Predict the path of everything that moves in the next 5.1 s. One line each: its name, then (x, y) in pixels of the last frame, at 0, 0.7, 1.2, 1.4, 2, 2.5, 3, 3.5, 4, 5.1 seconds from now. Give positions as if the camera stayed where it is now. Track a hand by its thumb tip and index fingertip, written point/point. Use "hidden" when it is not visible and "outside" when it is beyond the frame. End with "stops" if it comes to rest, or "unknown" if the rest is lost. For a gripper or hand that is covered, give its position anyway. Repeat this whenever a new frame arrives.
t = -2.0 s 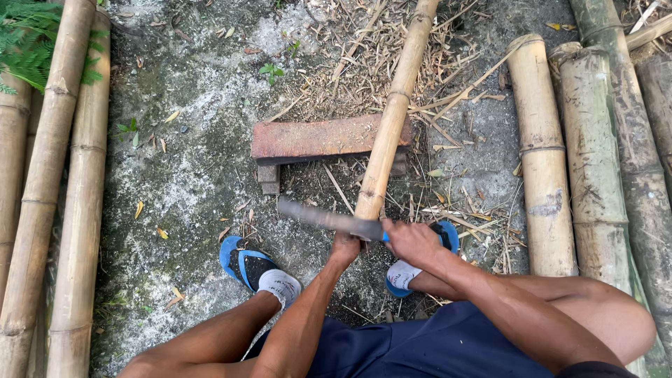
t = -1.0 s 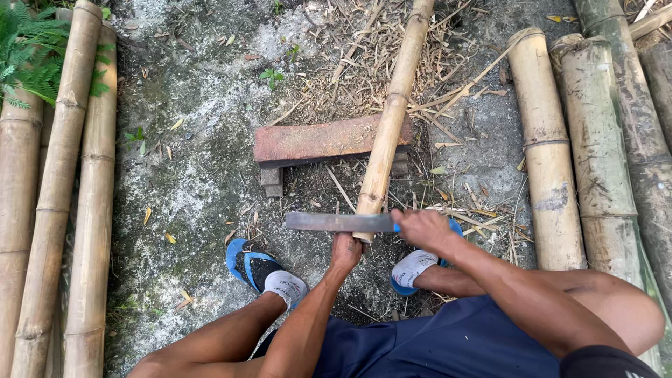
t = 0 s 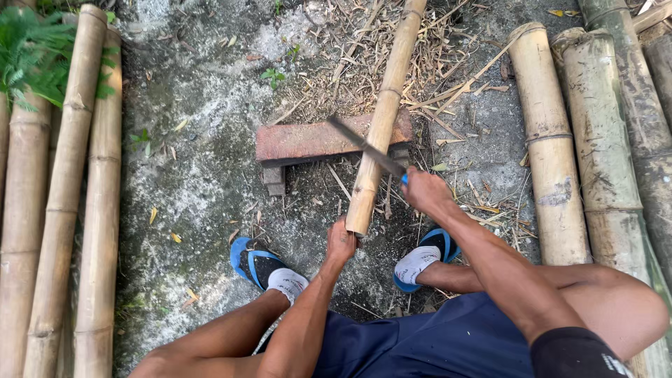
machete with blue handle: (373, 153) (358, 184) (373, 153) (337, 205) (372, 150) (355, 169) (337, 193) (326, 227) (362, 153) (327, 232)
left hand: (349, 223)/(354, 222) (353, 222)/(361, 227) (357, 221)/(365, 223) (360, 222)/(366, 223) (346, 228)/(351, 219) (346, 225)/(347, 224) (349, 227)/(357, 223) (353, 223)/(358, 225) (337, 222)/(338, 215) (351, 226)/(351, 226)
right hand: (399, 196)/(407, 191) (397, 208)/(403, 200) (399, 198)/(406, 190) (394, 216)/(397, 207) (397, 196)/(405, 189) (392, 200)/(398, 191) (388, 216)/(390, 203) (385, 225)/(388, 215) (388, 196)/(396, 188) (381, 225)/(385, 222)

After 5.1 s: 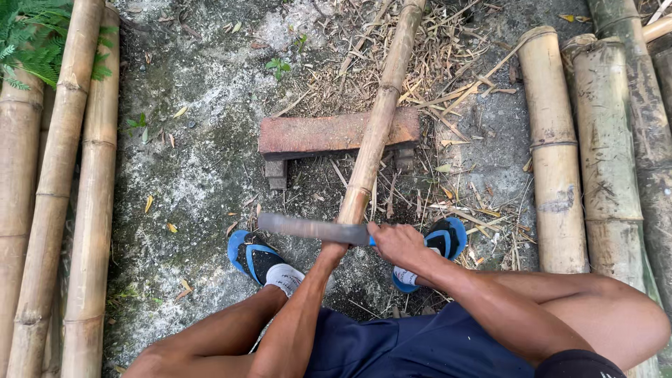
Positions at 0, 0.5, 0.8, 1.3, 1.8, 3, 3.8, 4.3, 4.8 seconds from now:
tan bamboo pole: (381, 113) (378, 117) (381, 115) (378, 113) (378, 114) (372, 115) (373, 117) (370, 110) (297, 102)
machete with blue handle: (326, 231) (329, 220) (370, 152) (346, 182) (382, 145) (340, 191) (360, 162) (384, 155) (317, 139)
left hand: (349, 225)/(350, 226) (347, 228)/(354, 231) (347, 228)/(341, 215) (338, 228)/(339, 223) (343, 230)/(347, 229) (343, 227)/(348, 229) (345, 237)/(352, 229) (360, 198)/(346, 181) (241, 220)/(220, 187)
right hand: (381, 226)/(385, 223) (383, 224)/(384, 220) (403, 185)/(412, 171) (382, 208)/(388, 202) (410, 181)/(418, 175) (379, 225)/(385, 215) (398, 190)/(405, 182) (410, 194)/(424, 182) (350, 177)/(361, 158)

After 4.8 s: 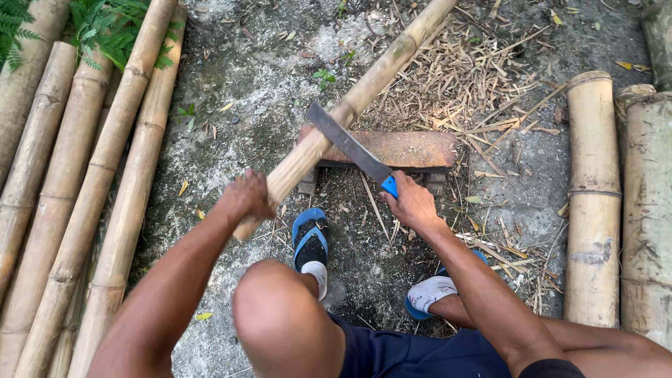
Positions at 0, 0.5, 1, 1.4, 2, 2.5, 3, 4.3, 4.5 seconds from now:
tan bamboo pole: (342, 116) (351, 144) (343, 153) (343, 158) (338, 153) stops
machete with blue handle: (356, 153) (314, 175) (320, 172) (353, 146) (362, 139) (363, 126) (353, 125) (370, 135) (303, 183)
left hand: (272, 220)/(257, 185) (303, 234)/(295, 216) (297, 245)/(288, 229) (295, 249)/(286, 231) (289, 244)/(270, 220) (294, 247)/(274, 229) (293, 249)/(279, 228) (292, 243)/(269, 212) (296, 241)/(271, 222)
right hand: (383, 195)/(396, 178) (341, 205)/(358, 197) (346, 198)/(366, 191) (371, 168)/(392, 167) (382, 169)/(401, 169) (374, 154)/(390, 164) (364, 152)/(380, 160) (385, 167)/(402, 171) (336, 207)/(353, 194)

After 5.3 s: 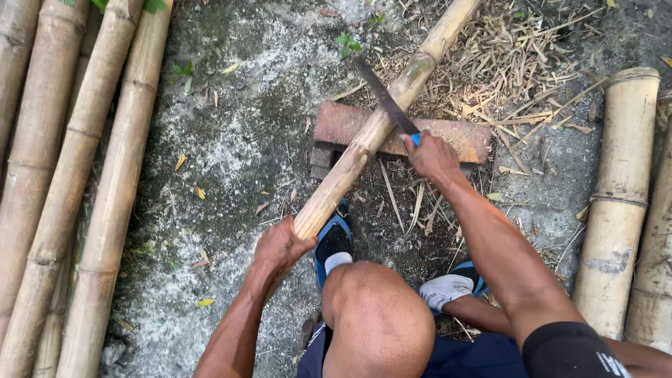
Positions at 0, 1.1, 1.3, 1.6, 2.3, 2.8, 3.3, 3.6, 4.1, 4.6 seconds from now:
machete with blue handle: (390, 105) (393, 109) (370, 123) (327, 193) (385, 112) (380, 113) (393, 106) (363, 128) stops
left hand: (314, 246)/(297, 235) (311, 240)/(300, 219) (314, 237)/(286, 205) (314, 239)/(288, 218) (316, 243)/(303, 230) (314, 243)/(308, 230) (313, 241)/(305, 230) (316, 238)/(290, 209) (314, 242)/(295, 227) (315, 243)/(301, 228)
right hand: (401, 141)/(414, 153) (413, 136)/(431, 142) (386, 159)/(405, 159) (367, 205)/(386, 194) (399, 140)/(416, 146) (392, 144)/(408, 152) (408, 138)/(424, 149) (376, 164)/(395, 167) (383, 153)/(396, 149) (380, 157)/(400, 158)

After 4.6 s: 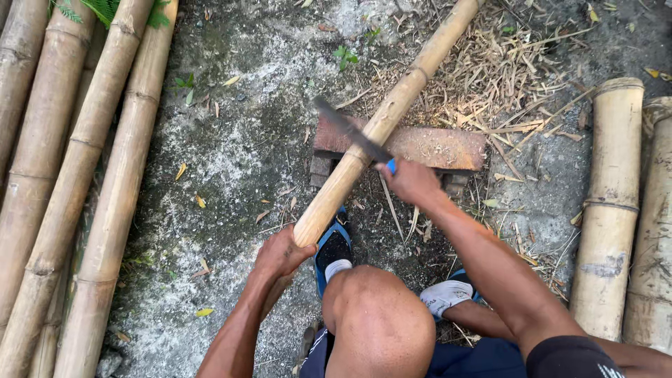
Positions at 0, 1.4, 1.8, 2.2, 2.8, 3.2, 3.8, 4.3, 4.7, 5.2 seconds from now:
tan bamboo pole: (358, 156) (359, 158) (379, 140) (342, 175) (346, 188) (345, 191) (345, 184) (346, 188) stops
machete with blue handle: (359, 139) (393, 116) (394, 132) (372, 149) (352, 162) (326, 201) (377, 134) (474, 100) (377, 142) (411, 118)
left hand: (316, 251)/(301, 237) (316, 252)/(309, 243) (359, 201)/(342, 175) (314, 250)/(293, 205) (316, 262)/(296, 237) (314, 270)/(295, 244) (310, 270)/(292, 240) (279, 306)/(267, 276) (318, 256)/(292, 226) (312, 261)/(289, 238)
right hand: (378, 165)/(398, 167) (408, 152)/(421, 163) (405, 173)/(423, 173) (401, 190)/(417, 179) (387, 184)/(397, 180) (380, 201)/(391, 192) (411, 167)/(423, 161) (468, 150)/(485, 147) (394, 179)/(415, 178) (423, 147)/(438, 157)

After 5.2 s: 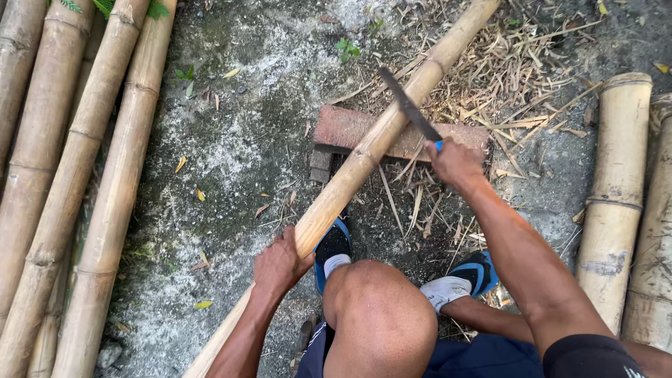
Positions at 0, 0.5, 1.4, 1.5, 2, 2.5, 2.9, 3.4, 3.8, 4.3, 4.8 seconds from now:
machete with blue handle: (413, 112) (383, 129) (308, 210) (360, 154) (345, 177) (325, 198) (401, 109) (309, 227) (351, 155) (347, 158) (364, 137)
left hand: (311, 255)/(287, 232) (313, 255)/(291, 236) (316, 253)/(305, 239) (314, 263)/(305, 247) (313, 262)/(306, 250) (307, 246)/(300, 247) (309, 263)/(289, 218) (309, 263)/(293, 231) (312, 260)/(300, 234) (312, 260)/(302, 236) (313, 255)/(307, 233)
right hand: (424, 142)/(439, 152) (398, 161)/(414, 167) (361, 219)/(379, 211) (383, 179)/(397, 177) (376, 202)/(392, 193) (367, 210)/(384, 201) (412, 144)/(428, 154) (356, 240)/(373, 224) (377, 187)/(395, 184) (376, 185)/(396, 185) (387, 166)/(407, 168)

